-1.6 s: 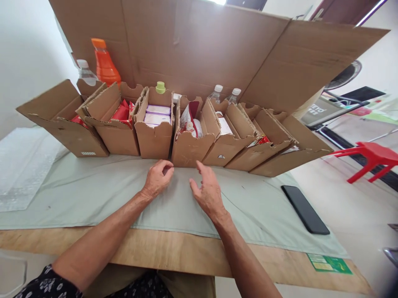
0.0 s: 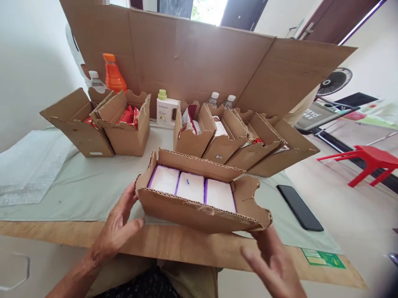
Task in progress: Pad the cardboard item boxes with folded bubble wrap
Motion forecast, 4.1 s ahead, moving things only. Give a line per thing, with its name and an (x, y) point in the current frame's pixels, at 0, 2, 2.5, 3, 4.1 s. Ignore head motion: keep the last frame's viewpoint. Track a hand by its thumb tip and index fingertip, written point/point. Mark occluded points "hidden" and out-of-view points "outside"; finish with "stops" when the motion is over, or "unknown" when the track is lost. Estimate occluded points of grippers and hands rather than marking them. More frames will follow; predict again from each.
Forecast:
cardboard box with purple-and-white packs: (198, 195) (187, 158) stops
long bubble wrap strip: (37, 168) (50, 174) (149, 207) (184, 214) (184, 208)
left hand: (144, 212)/(141, 180) (77, 189)/(79, 192) (147, 227)/(153, 215) (149, 216)/(155, 209) (152, 197)/(157, 188)

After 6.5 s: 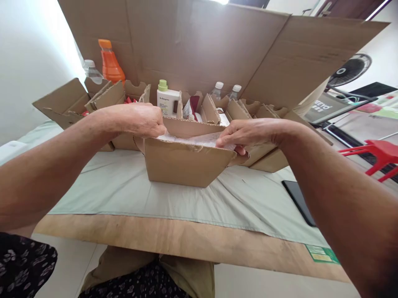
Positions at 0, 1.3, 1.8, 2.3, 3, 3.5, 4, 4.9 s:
cardboard box with purple-and-white packs: (187, 156) (189, 153) (188, 150) (176, 170) (177, 130) (147, 172) (137, 167) (161, 118)
long bubble wrap strip: (192, 139) (162, 104) stops
left hand: (157, 114)/(147, 112) (156, 156)/(149, 137) (145, 168)/(141, 143) (138, 187)/(133, 161) (128, 133)/(129, 110) (138, 222)/(103, 185) unknown
right hand: (216, 146)/(232, 153) (225, 163)/(225, 152) (222, 178)/(225, 164) (212, 189)/(214, 177) (235, 156)/(238, 145) (198, 161)/(195, 148) (170, 139)/(175, 125) (182, 154)/(175, 155)

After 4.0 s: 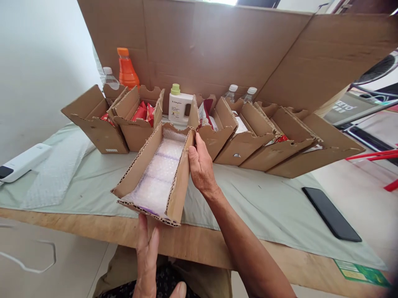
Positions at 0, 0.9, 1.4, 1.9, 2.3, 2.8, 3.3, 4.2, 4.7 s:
cardboard box with purple-and-white packs: (159, 174) (176, 126) (177, 106) stops
cardboard box with red snack bags: (139, 118) (139, 118) (139, 118) (131, 125) (168, 183) (195, 168) (199, 160) stops
short bubble wrap strip: hidden hidden hidden hidden (60, 164) (60, 164) (60, 164) (124, 207) (192, 215)
right hand: (190, 146)/(191, 131) (196, 159)/(188, 160) (174, 158)/(173, 150) (143, 138)/(136, 140) (227, 187)/(226, 173) (214, 196)/(217, 193) (211, 194)/(215, 191) (188, 238)/(194, 206) (219, 214)/(222, 195)

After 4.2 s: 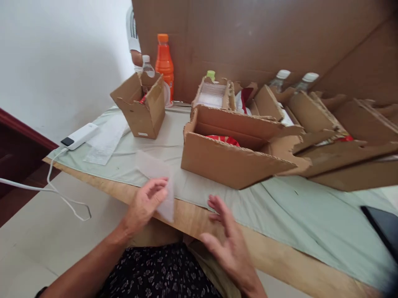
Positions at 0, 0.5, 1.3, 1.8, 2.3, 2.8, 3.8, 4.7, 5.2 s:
short bubble wrap strip: (156, 182) (216, 204) (214, 208) (216, 210) (235, 244) (223, 247) (213, 214) (213, 203) (230, 237)
left hand: (165, 187)/(166, 187) (188, 209)/(195, 201) (195, 216)/(204, 208) (195, 220)/(203, 208) (203, 206)/(209, 211) (191, 251)/(221, 253) (198, 233)/(208, 216) (191, 216)/(191, 199) (217, 238)/(236, 235)
right hand: (210, 223)/(219, 196) (245, 210)/(250, 193) (261, 249)/(258, 233) (245, 240)/(244, 242) (232, 279)/(221, 269) (207, 295)/(191, 281) (220, 246)/(215, 236) (221, 221)/(216, 212) (229, 244)/(225, 222)

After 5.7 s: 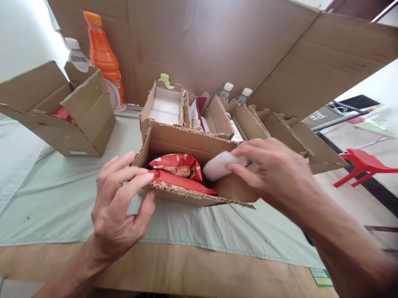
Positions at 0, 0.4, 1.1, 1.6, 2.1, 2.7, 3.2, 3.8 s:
cardboard box with red snack bags: (193, 167) (183, 166) (186, 168) (191, 186) (130, 197) (127, 176) (109, 158) (117, 123)
short bubble wrap strip: (221, 165) (204, 171) (210, 171) (210, 171) (210, 171) (210, 171) (210, 171) hidden
left hand: (148, 184)/(160, 168) (143, 187)/(154, 178) (159, 198)/(144, 165) (146, 242)/(127, 203) (87, 250)/(65, 225) (85, 209)/(86, 180) unknown
right hand: (226, 156)/(234, 160) (211, 166)/(213, 175) (213, 201)/(214, 200) (225, 237)/(228, 232) (173, 231)/(177, 207) (165, 221)/(167, 199) (141, 206)/(139, 179) (145, 205)/(141, 184)

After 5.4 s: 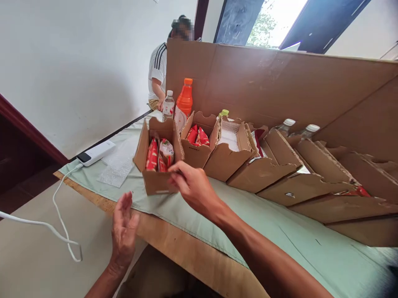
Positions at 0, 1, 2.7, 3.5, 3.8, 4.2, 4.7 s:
cardboard box with red snacks and white label: (159, 156) (250, 196) stops
long bubble wrap strip: (122, 161) (122, 161) (153, 187) (232, 253) (225, 251) (228, 251) (239, 271)
left hand: (136, 211)/(125, 193) (207, 197)/(207, 185) (166, 201)/(163, 205) (205, 241)/(209, 236) (212, 264)/(221, 251) (192, 241)/(194, 230) (188, 247)/(191, 248)
right hand: (175, 174)/(167, 175) (268, 235)/(269, 233) (225, 286)/(231, 252) (298, 287)/(306, 269) (250, 279)/(243, 259) outside/(302, 285) outside

